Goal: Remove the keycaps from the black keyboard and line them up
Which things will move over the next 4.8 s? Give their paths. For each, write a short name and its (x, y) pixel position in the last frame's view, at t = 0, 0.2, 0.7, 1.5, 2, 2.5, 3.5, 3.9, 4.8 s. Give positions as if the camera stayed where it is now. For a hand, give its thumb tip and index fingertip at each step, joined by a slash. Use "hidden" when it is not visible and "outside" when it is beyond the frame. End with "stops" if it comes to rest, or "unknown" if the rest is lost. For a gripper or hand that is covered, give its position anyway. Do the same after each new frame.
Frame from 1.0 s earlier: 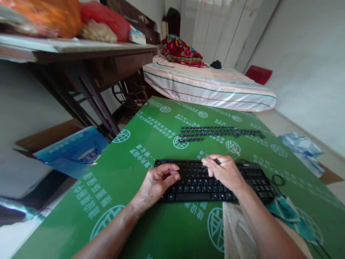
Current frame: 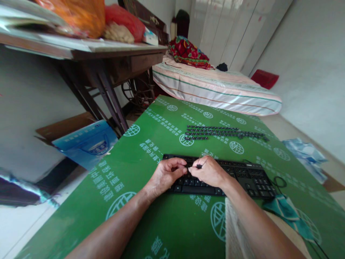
black wire keycap puller: (198, 166) (198, 166) (199, 168) (201, 169) (203, 170) (207, 170) (204, 173) (203, 172) (214, 137)
black keycap: hidden hidden hidden hidden hidden (194, 168) (190, 166) (190, 167) (211, 138)
left hand: (188, 171)/(187, 167) (188, 171)/(188, 167) (188, 179)/(193, 170) (191, 175)/(198, 173) (193, 175)/(195, 177) (193, 172)/(197, 174) (195, 171)/(191, 168) (194, 172)/(189, 169) (193, 170)/(189, 168)
right hand: (191, 170)/(199, 177) (192, 170)/(199, 177) (192, 169)/(192, 168) (197, 170)/(198, 169) (198, 170)/(200, 170) (198, 167)/(201, 170) (197, 171)/(190, 164) (194, 171)/(189, 168) (211, 140)/(210, 139)

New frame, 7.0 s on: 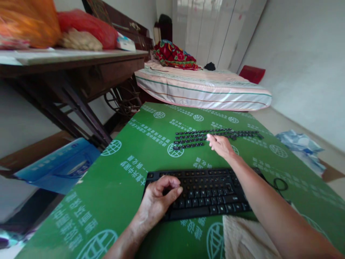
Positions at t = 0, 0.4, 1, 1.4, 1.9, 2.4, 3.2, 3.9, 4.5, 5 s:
black wire keycap puller: (215, 138) (211, 175) (199, 185) (193, 186) (197, 186) (195, 189) (199, 191) (201, 196) (208, 194) (203, 191)
left hand: (181, 190)/(179, 189) (181, 189)/(180, 187) (183, 190)/(181, 191) (182, 190)/(182, 192) (183, 197)/(187, 192) (184, 197)/(190, 195) (186, 197)/(194, 198) (188, 191)/(195, 191) (186, 188)/(186, 184) (186, 187)/(185, 184)
right hand: (208, 137)/(207, 145) (205, 167)/(206, 176) (183, 193)/(190, 196) (182, 196)/(187, 199) (189, 190)/(191, 194) (191, 189)/(191, 191) (195, 193)/(197, 193) (191, 190)/(198, 197) (200, 187)/(201, 193) (203, 183)/(199, 190)

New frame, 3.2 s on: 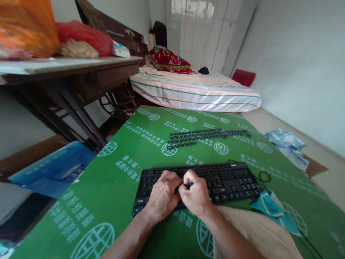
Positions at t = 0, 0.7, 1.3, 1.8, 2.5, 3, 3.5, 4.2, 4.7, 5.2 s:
black wire keycap puller: (189, 185) (190, 188) (195, 185) (191, 183) (180, 182) (197, 152) (202, 143) stops
black keycap: hidden (177, 183) (175, 179) (175, 178) (174, 179) (194, 153) (199, 143) stops
left hand: (177, 191)/(185, 192) (179, 185)/(185, 185) (177, 182)/(177, 179) (177, 182)/(176, 179) (176, 182)/(173, 180) (175, 181)/(173, 178) (176, 184)/(174, 183) stops
right hand: (186, 187)/(187, 187) (181, 183)/(187, 189) (188, 180)/(189, 185) (191, 176)/(187, 182) (177, 184)/(170, 182) (194, 156)/(192, 155) (199, 146)/(198, 143) stops

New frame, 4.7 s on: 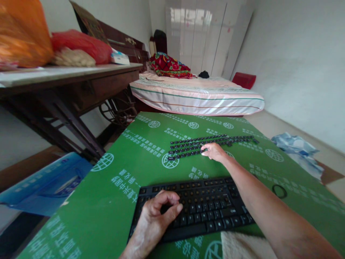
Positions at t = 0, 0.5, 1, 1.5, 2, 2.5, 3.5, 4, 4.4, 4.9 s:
black wire keycap puller: (205, 150) (205, 149) (205, 150) (206, 150) (215, 159) (208, 197) (202, 201) (199, 204) (199, 205) (203, 205)
left hand: (180, 206)/(178, 205) (180, 206)/(178, 203) (180, 206)/(178, 204) (180, 206)/(179, 204) (182, 205)/(180, 203) (184, 207)/(183, 206) (186, 212)/(188, 207) (186, 215)/(189, 216) (186, 212)/(197, 208) (191, 212)/(198, 211)
right hand: (202, 155)/(201, 151) (202, 155)/(201, 151) (202, 155)/(201, 151) (202, 155)/(202, 151) (211, 149)/(210, 158) (191, 201)/(194, 202) (190, 205)/(195, 211) (195, 203)/(194, 201) (196, 205)/(196, 207) (198, 205)/(201, 209)

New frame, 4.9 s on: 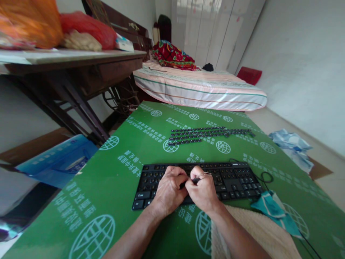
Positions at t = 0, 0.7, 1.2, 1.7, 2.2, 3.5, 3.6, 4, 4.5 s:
black wire keycap puller: (196, 181) (201, 180) (200, 181) (204, 179) (197, 187) (210, 141) (210, 140) (208, 138) (207, 138)
black keycap: hidden (186, 179) (185, 176) (183, 176) (182, 176) (205, 143) (206, 142) stops
left hand: (186, 186)/(191, 186) (186, 182)/(190, 183) (186, 181)/(188, 175) (186, 180)/(183, 177) (186, 181)/(182, 177) (183, 179)/(183, 179) (183, 179)/(183, 179) stops
right hand: (192, 181)/(194, 184) (191, 177)/(196, 183) (189, 176)/(194, 182) (199, 171)/(193, 167) (191, 181)/(181, 175) (205, 146)/(204, 144) (205, 145)/(205, 142) (204, 143)/(203, 140) (204, 143)/(202, 139)

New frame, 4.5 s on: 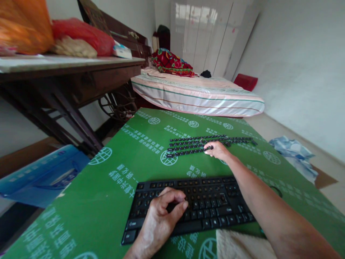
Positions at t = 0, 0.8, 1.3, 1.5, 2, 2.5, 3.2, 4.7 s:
black wire keycap puller: (209, 148) (209, 148) (209, 148) (209, 148) (209, 148) (219, 143) (211, 192) (207, 197)
left hand: (186, 203)/(186, 204) (186, 203)/(186, 204) (186, 203)/(186, 203) (186, 204)/(186, 204) (186, 204)/(186, 203) (185, 201)/(185, 201) (185, 199)/(186, 198) (192, 208)/(199, 201)
right hand: (206, 153)/(204, 149) (205, 153)/(204, 149) (205, 153)/(204, 148) (205, 153)/(203, 148) (206, 153)/(203, 148) (210, 142)/(211, 148) (196, 189)/(201, 202) (199, 197)/(197, 194)

